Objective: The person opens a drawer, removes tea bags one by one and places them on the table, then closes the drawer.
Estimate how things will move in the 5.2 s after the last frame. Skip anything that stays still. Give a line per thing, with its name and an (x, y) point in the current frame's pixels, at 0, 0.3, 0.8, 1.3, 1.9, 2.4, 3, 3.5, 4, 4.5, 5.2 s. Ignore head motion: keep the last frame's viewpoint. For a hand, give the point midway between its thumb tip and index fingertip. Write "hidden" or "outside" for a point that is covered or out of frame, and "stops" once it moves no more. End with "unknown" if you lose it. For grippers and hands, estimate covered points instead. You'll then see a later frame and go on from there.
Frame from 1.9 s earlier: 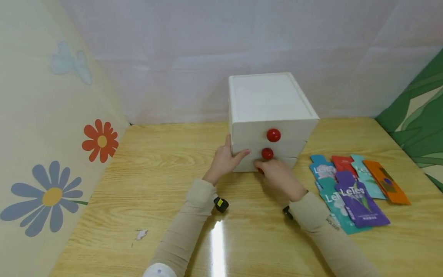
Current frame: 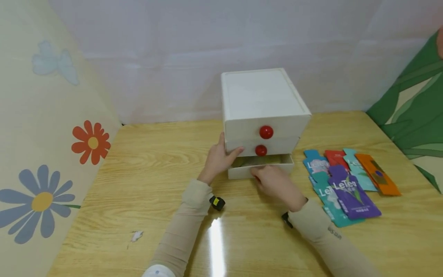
white drawer with red knob: (259, 165) (261, 169) (261, 174) (262, 180) (264, 188) (267, 193) (269, 197) (269, 196) stops
yellow tea bag: hidden (260, 169) (260, 169) (260, 169) (260, 169) (260, 169) (260, 169) (260, 169) (260, 169) (262, 191) (262, 191)
right hand: (266, 179) (266, 182) (267, 189) (268, 194) (269, 205) (270, 214) (273, 225) (278, 226) (277, 190) (274, 188) (278, 192)

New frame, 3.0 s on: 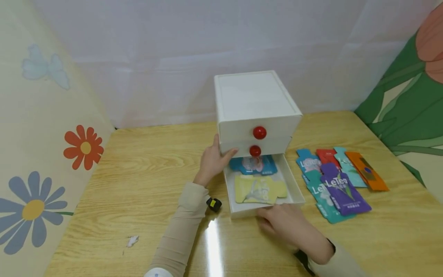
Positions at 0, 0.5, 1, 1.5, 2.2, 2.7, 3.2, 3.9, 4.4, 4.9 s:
yellow tea bag: (259, 189) (259, 189) (259, 189) (257, 190) (257, 191) (256, 194) (262, 192) (299, 182) (328, 183) (353, 175)
right hand: (269, 223) (273, 225) (272, 189) (269, 188) (273, 191) (271, 195) (281, 194) (323, 185) (351, 192) (376, 184)

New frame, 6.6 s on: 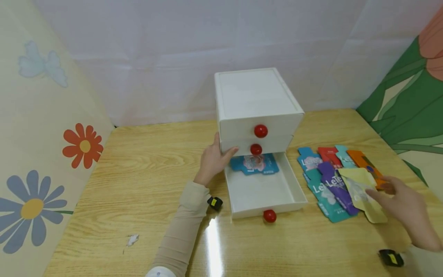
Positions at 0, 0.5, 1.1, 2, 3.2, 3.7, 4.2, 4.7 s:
blue tea bag: (255, 164) (255, 164) (255, 164) (255, 165) (256, 168) (257, 171) (258, 174) (258, 177)
right hand: (384, 184) (352, 176) (306, 165) (272, 168) (272, 171) (273, 173) (274, 177) (275, 181)

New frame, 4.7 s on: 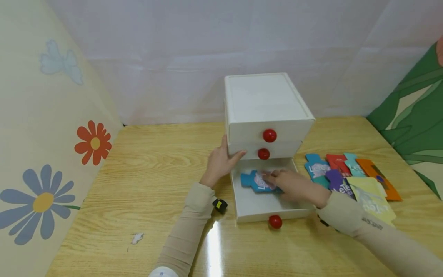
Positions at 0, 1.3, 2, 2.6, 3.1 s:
blue tea bag: (264, 181) (265, 185) (267, 184) (283, 184) (289, 181)
right hand: (281, 186) (281, 186) (284, 185) (293, 186) (302, 185)

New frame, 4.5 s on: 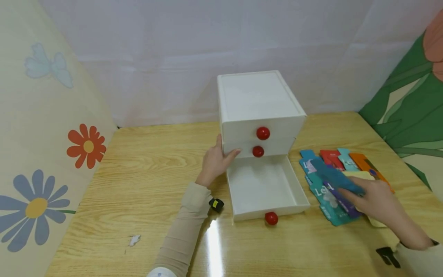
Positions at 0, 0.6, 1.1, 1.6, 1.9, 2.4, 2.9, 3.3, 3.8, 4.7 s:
blue tea bag: (337, 178) (363, 184) (384, 191) stops
right hand: (349, 190) (372, 189) (403, 186) unknown

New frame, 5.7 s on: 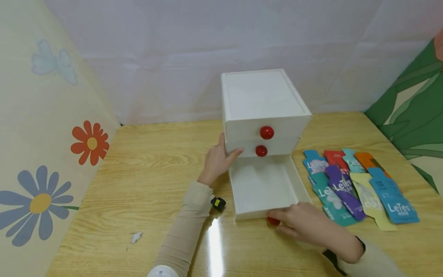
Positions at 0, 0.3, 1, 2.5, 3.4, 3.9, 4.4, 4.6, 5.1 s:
white drawer with red knob: (269, 190) (269, 190) (269, 188) (264, 179) (262, 173) (261, 171) (260, 169) (259, 167) (257, 165)
right hand: (280, 226) (277, 228) (275, 225) (268, 202) (266, 192) (265, 189) (264, 185) (263, 181) (261, 173)

